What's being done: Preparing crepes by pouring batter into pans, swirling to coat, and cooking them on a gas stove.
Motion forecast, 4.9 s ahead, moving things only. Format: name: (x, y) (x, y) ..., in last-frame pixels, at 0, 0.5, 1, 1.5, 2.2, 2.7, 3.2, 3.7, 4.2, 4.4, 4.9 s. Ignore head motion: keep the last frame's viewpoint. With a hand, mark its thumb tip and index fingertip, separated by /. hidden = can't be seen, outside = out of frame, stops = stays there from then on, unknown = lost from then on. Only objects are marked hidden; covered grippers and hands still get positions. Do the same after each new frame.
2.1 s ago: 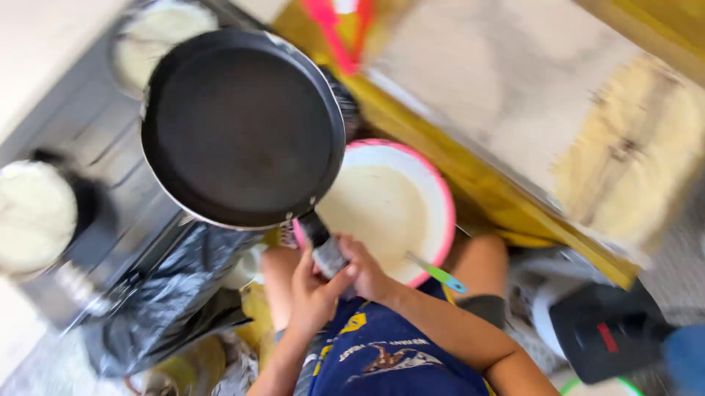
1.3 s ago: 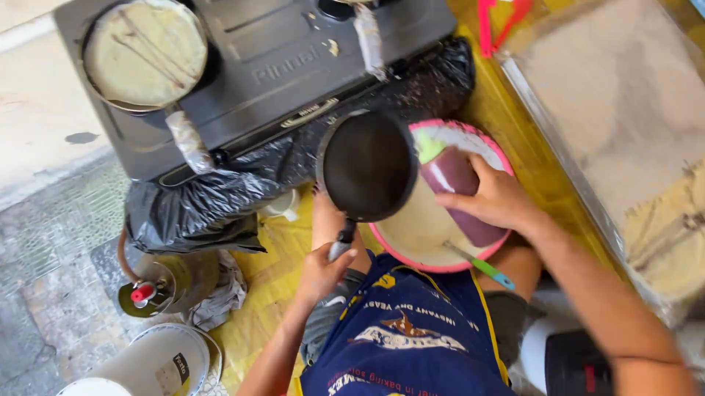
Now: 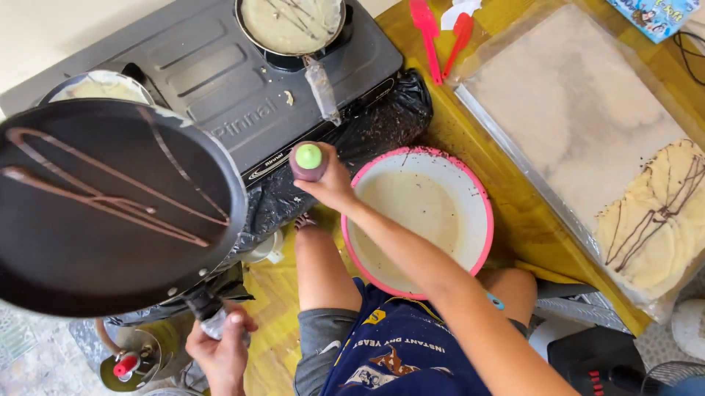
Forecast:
black frying pan with wrapped handle: (105, 206) (377, 192) (402, 197) (416, 209) (413, 182) (454, 206) (469, 217) (439, 208) (446, 203) stops
ladle with green handle: (495, 301) (453, 276) (490, 257) (481, 244) (497, 207) (501, 223) (539, 228) (527, 235) (510, 242) (507, 245) (483, 261)
left hand: (242, 313)/(244, 312) (352, 290)/(336, 293) (361, 265)/(340, 268) (379, 253)/(367, 273) (382, 255)/(388, 272) (417, 245)/(412, 266) (418, 279)/(408, 288) (400, 266)/(384, 278) (406, 264)/(398, 276) (409, 260)/(400, 272) (384, 264)/(363, 263)
right hand: (299, 187)/(317, 146) (461, 276)/(470, 268) (532, 278)/(534, 271) (539, 280)/(527, 253) (555, 260)/(545, 233) (544, 276)/(543, 249) (562, 283)/(572, 260) (552, 284)/(564, 263) (534, 295)/(543, 274) (539, 302)/(548, 282) (516, 300)/(510, 280)

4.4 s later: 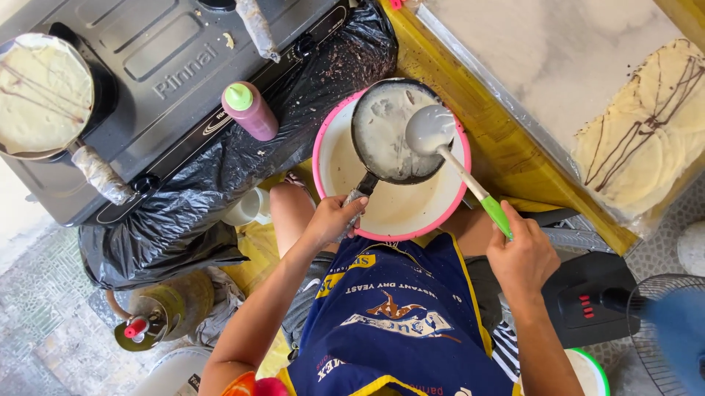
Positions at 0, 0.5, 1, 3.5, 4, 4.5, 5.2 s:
black frying pan with wrapped handle: (400, 131) (394, 135) (399, 148) hidden hidden hidden hidden
black frying pan with wrapped handle: (39, 96) (39, 96) (39, 96) outside outside (297, 50) (336, 67)
ladle with green handle: (463, 173) (449, 196) (426, 218) (454, 225) stops
left hand: (366, 199)/(361, 213) (339, 205)/(319, 206) (341, 211)/(326, 211) unknown
right hand: (499, 227)/(506, 205) (483, 230)/(478, 211) (449, 236)/(443, 222) (664, 172)/outside (553, 113)/(530, 122) (556, 100)/(553, 83) (585, 96)/(595, 81)

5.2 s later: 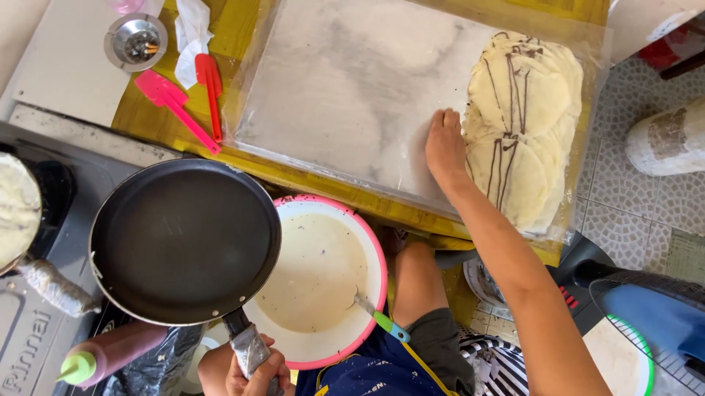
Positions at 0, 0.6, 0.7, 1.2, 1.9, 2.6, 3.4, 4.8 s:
black frying pan with wrapped handle: (185, 242) (191, 266) (190, 267) (181, 278) outside (263, 340) outside outside
chocolate squeeze bottle with green cap: (113, 350) (113, 350) (113, 350) (113, 350) (105, 345) (348, 369) (117, 337) (128, 343)
red spatula: (210, 88) (210, 88) (210, 88) (210, 88) (210, 88) (210, 88) (210, 88) outside
left hand: (278, 353)/(270, 343) (280, 376)/(275, 367) (279, 378)/(276, 368) outside/(263, 384) outside outside outside outside
right hand: (440, 130)/(442, 111) (456, 118)/(459, 95) (452, 125)/(450, 111) (508, 335)/(496, 322) (108, 360)/(96, 325) outside/(314, 335) (112, 373)/(109, 318) outside

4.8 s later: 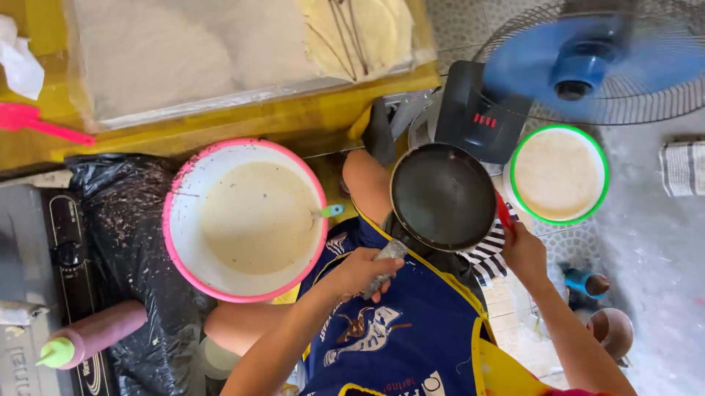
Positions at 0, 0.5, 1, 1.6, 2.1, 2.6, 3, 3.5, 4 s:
black frying pan with wrapped handle: (443, 197) (261, 169) (190, 280) (206, 281) (198, 262) (174, 264) (167, 227) (238, 231) (234, 223)
ladle with green handle: (324, 212) (324, 212) (324, 212) (294, 214) (255, 231) (186, 234) (211, 251) (244, 205) (247, 184)
red spatula: (503, 215) (369, 126) (35, 112) hidden hidden hidden hidden hidden hidden
left hand: (400, 263)/(388, 275) (290, 293)/(293, 303) (261, 340)/(272, 353) (257, 345)/(269, 368) (232, 321)/(248, 336) (216, 326)/(243, 330) (251, 287)/(269, 286) (263, 291)/(277, 304) (269, 298)/(282, 306)
right hand: (503, 226)/(507, 225) (383, 154)/(380, 144) (57, 143)/(42, 102) (331, 190)/(332, 188) (327, 188)/(305, 178) (286, 185)/(250, 186) (306, 201)/(270, 208) (311, 195)/(298, 176) (316, 183)/(304, 162)

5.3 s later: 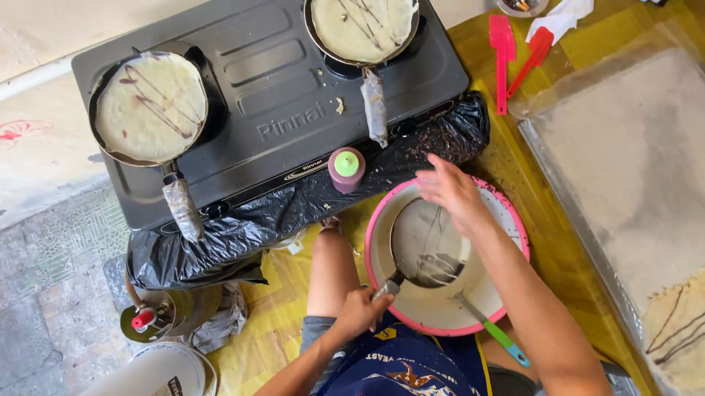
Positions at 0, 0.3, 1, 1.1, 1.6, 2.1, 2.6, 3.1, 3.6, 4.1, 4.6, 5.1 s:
black frying pan with wrapped handle: (430, 242) (460, 180) (366, 16) (365, 17) (369, 26) stops
black frying pan with wrapped handle: (362, 19) (366, 2) (649, 220) (689, 232) (656, 248) outside outside (259, 194) (341, 238) (458, 271) (293, 189) (320, 219)
chocolate squeeze bottle with green cap: (347, 171) (347, 171) (347, 171) (347, 171) (347, 171) (347, 171) (347, 171) (347, 171) (431, 260) (533, 334) (427, 208) (383, 192)
left hand: (392, 296)/(380, 309) (413, 250)/(405, 265) (378, 86)/(384, 103) (374, 84)/(385, 104) (421, 215)/(444, 240) (404, 284)/(412, 297) (462, 309)/(455, 299) (321, 315)/(314, 311) (342, 327)/(332, 343) (422, 343)/(405, 355) (320, 305)/(312, 317) (319, 333)/(305, 343)
right hand: (440, 168)/(432, 157) (377, 72)/(367, 78) (630, 335)/(605, 319) (638, 344)/(624, 376) (633, 377)/(607, 339) outside outside (368, 221)/(384, 212) (399, 272)/(420, 215) (498, 345)/(521, 299) (406, 228)/(433, 187) (409, 249)/(422, 230)

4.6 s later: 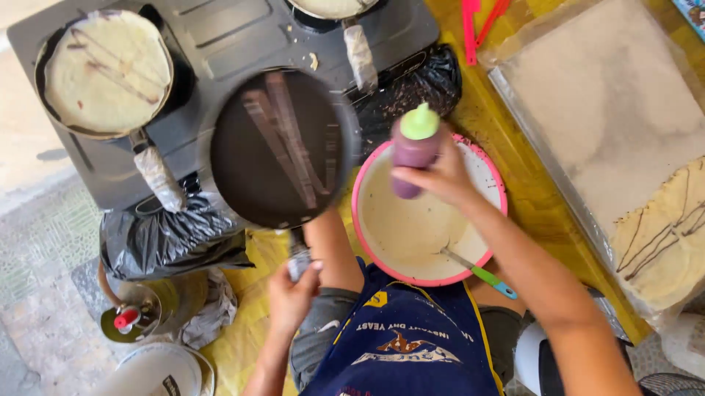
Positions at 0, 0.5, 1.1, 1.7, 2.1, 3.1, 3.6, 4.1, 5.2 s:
black frying pan with wrapped handle: (278, 148) (308, 178) (418, 191) (430, 190) (420, 175) (482, 220) (491, 215) (438, 205) (449, 213)
chocolate squeeze bottle with green cap: (415, 152) (371, 145) (324, 137) stops
ladle with green handle: (479, 272) (488, 261) (498, 248) (488, 227) (517, 199) (530, 228) (562, 231) (522, 240) hidden
left hand: (319, 265)/(311, 277) (321, 291)/(308, 303) (372, 247)/(347, 248) (391, 239)/(379, 254) (382, 239)/(383, 259) (430, 269)/(416, 279) (430, 281)/(420, 291) (392, 261)/(370, 260) (416, 288)/(421, 295)
right hand: (396, 173)/(419, 130) (398, 204)/(409, 185) (537, 270)/(538, 265) (540, 274)/(531, 252) (566, 250)/(557, 226) (554, 281)/(563, 258) (593, 295)/(599, 276) (545, 282)/(549, 263) (253, 210)/(256, 202)

